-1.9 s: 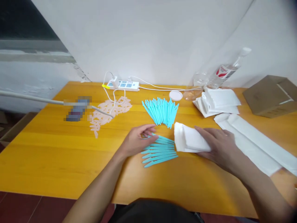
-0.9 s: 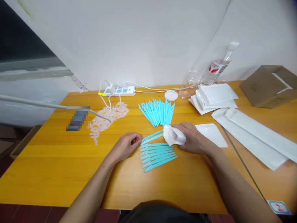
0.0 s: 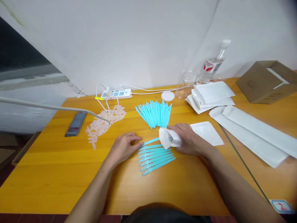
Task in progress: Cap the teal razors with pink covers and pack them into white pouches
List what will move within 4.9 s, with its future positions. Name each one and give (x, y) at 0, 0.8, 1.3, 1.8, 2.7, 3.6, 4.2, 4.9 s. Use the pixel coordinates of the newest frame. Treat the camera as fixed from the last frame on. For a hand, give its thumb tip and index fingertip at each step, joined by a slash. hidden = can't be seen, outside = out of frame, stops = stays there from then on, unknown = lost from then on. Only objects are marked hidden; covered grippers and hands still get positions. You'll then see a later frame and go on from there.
capped teal razor: (152, 141) (163, 140) hidden hidden hidden hidden hidden hidden
capped teal razor: (153, 147) (153, 147) (153, 147) (152, 147) (162, 140) hidden hidden hidden
capped teal razor: (154, 150) (154, 150) (154, 150) (154, 150) (154, 150) (154, 154) (160, 141) hidden
capped teal razor: (155, 153) (155, 153) (155, 153) (155, 153) (155, 153) (155, 153) (155, 153) (141, 153)
left hand: (143, 142)/(143, 142) (160, 142)/(159, 144) (142, 150)/(144, 150) (139, 152)/(139, 154) (152, 143)/(153, 138) (142, 158)/(145, 157) (155, 143)/(158, 145) (127, 160)/(130, 160)

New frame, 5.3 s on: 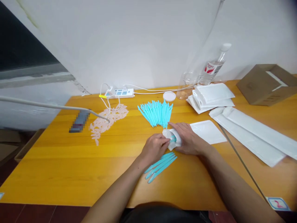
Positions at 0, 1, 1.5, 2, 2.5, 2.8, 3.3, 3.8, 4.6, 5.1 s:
capped teal razor: (160, 159) (156, 156) (146, 148) hidden hidden hidden hidden hidden hidden hidden
capped teal razor: (160, 163) (160, 163) (160, 163) (160, 163) (158, 160) (149, 148) hidden hidden hidden hidden
capped teal razor: (161, 166) (161, 166) (161, 166) (161, 166) (161, 166) (161, 166) (161, 166) (157, 160) (165, 137) hidden
left hand: (170, 142)/(173, 142) (142, 162)/(145, 162) (131, 155)/(130, 158) (161, 149)/(164, 147) (144, 165)/(147, 161) (135, 155)/(135, 158) (161, 149)/(165, 148) (143, 165)/(144, 169) (158, 144)/(160, 139) (168, 142)/(171, 146)

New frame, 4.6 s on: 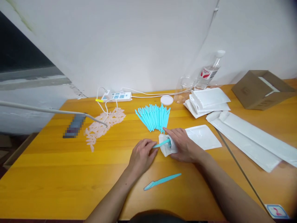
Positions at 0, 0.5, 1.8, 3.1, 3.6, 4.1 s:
white padded pouch: (190, 140) (187, 140) (190, 139) (178, 145) (175, 179) (142, 154)
capped teal razor: (162, 181) (162, 181) (169, 145) hidden hidden hidden
left hand: (155, 150)/(157, 145) (166, 149)/(168, 152) (167, 144)/(168, 145) (168, 138)/(166, 144) (178, 167)/(181, 178) (137, 167)/(130, 142)
right hand: (172, 152)/(163, 130) (168, 153)/(160, 131) (171, 153)/(163, 128) (169, 162)/(184, 119) unknown

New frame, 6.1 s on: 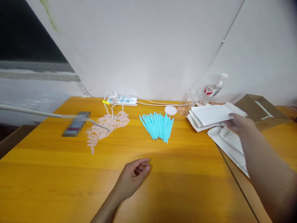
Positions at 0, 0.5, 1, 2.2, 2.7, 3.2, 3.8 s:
white padded pouch: (217, 114) (213, 113) (208, 112) (211, 112) stops
teal razor: hidden hidden hidden hidden (161, 131) (156, 150) (158, 149)
pink razor cover: (92, 151) (92, 151) (92, 151) (94, 152) (118, 147) (143, 146) (143, 146)
left hand: (149, 167)/(150, 162) (149, 167)/(151, 163) (148, 168)/(151, 164) (96, 153)/(93, 156) (120, 149)/(120, 146) (141, 146)/(140, 145) (140, 147)/(140, 149)

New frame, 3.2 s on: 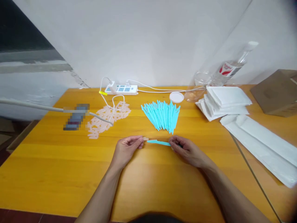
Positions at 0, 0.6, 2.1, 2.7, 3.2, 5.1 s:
teal razor: (161, 142) (162, 141) (166, 155) stops
teal razor: hidden hidden (178, 111) (164, 139) (165, 140) (164, 151)
pink razor cover: (145, 139) (145, 139) (152, 156) stops
pink razor cover: hidden hidden hidden hidden (129, 127) (153, 152)
left hand: (143, 139)/(143, 137) (142, 140)/(143, 142) (142, 144)/(144, 139) (117, 125)/(118, 123) (127, 130)/(127, 130) (152, 150)/(155, 150)
right hand: (170, 142)/(171, 147) (172, 141)/(173, 146) (176, 116)/(177, 121) (169, 140)/(172, 146) (169, 140)/(171, 146) (170, 138)/(173, 143)

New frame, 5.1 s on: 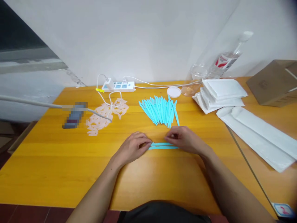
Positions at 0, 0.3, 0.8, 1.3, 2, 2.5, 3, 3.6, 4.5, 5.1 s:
teal razor: (176, 114) (176, 113) (164, 128) (162, 133) (162, 135) (162, 135) (162, 140) (162, 143) stops
teal razor: hidden hidden hidden hidden hidden hidden hidden (174, 113) (162, 129) (163, 129)
pink razor cover: hidden hidden hidden (128, 123) (149, 136) (151, 136) (150, 140) (149, 144) stops
pink razor cover: hidden hidden hidden hidden hidden hidden hidden hidden (139, 128) (146, 129)
left hand: (150, 144)/(153, 144) (145, 137)/(148, 137) (118, 119)/(122, 118) (130, 125)/(130, 124) (147, 135)/(148, 135) (149, 136)/(150, 136) (156, 147)/(160, 138) (124, 120)/(125, 116) (139, 126)/(138, 126) (145, 131)/(147, 128)
right hand: (167, 132)/(170, 136) (176, 116)/(178, 115) (172, 128)/(173, 133) (167, 134)/(171, 138) (167, 135)/(171, 139) (167, 134)/(172, 140) (166, 133)/(168, 138) (173, 117)/(174, 120) (168, 130)/(168, 132) (167, 130)/(168, 134)

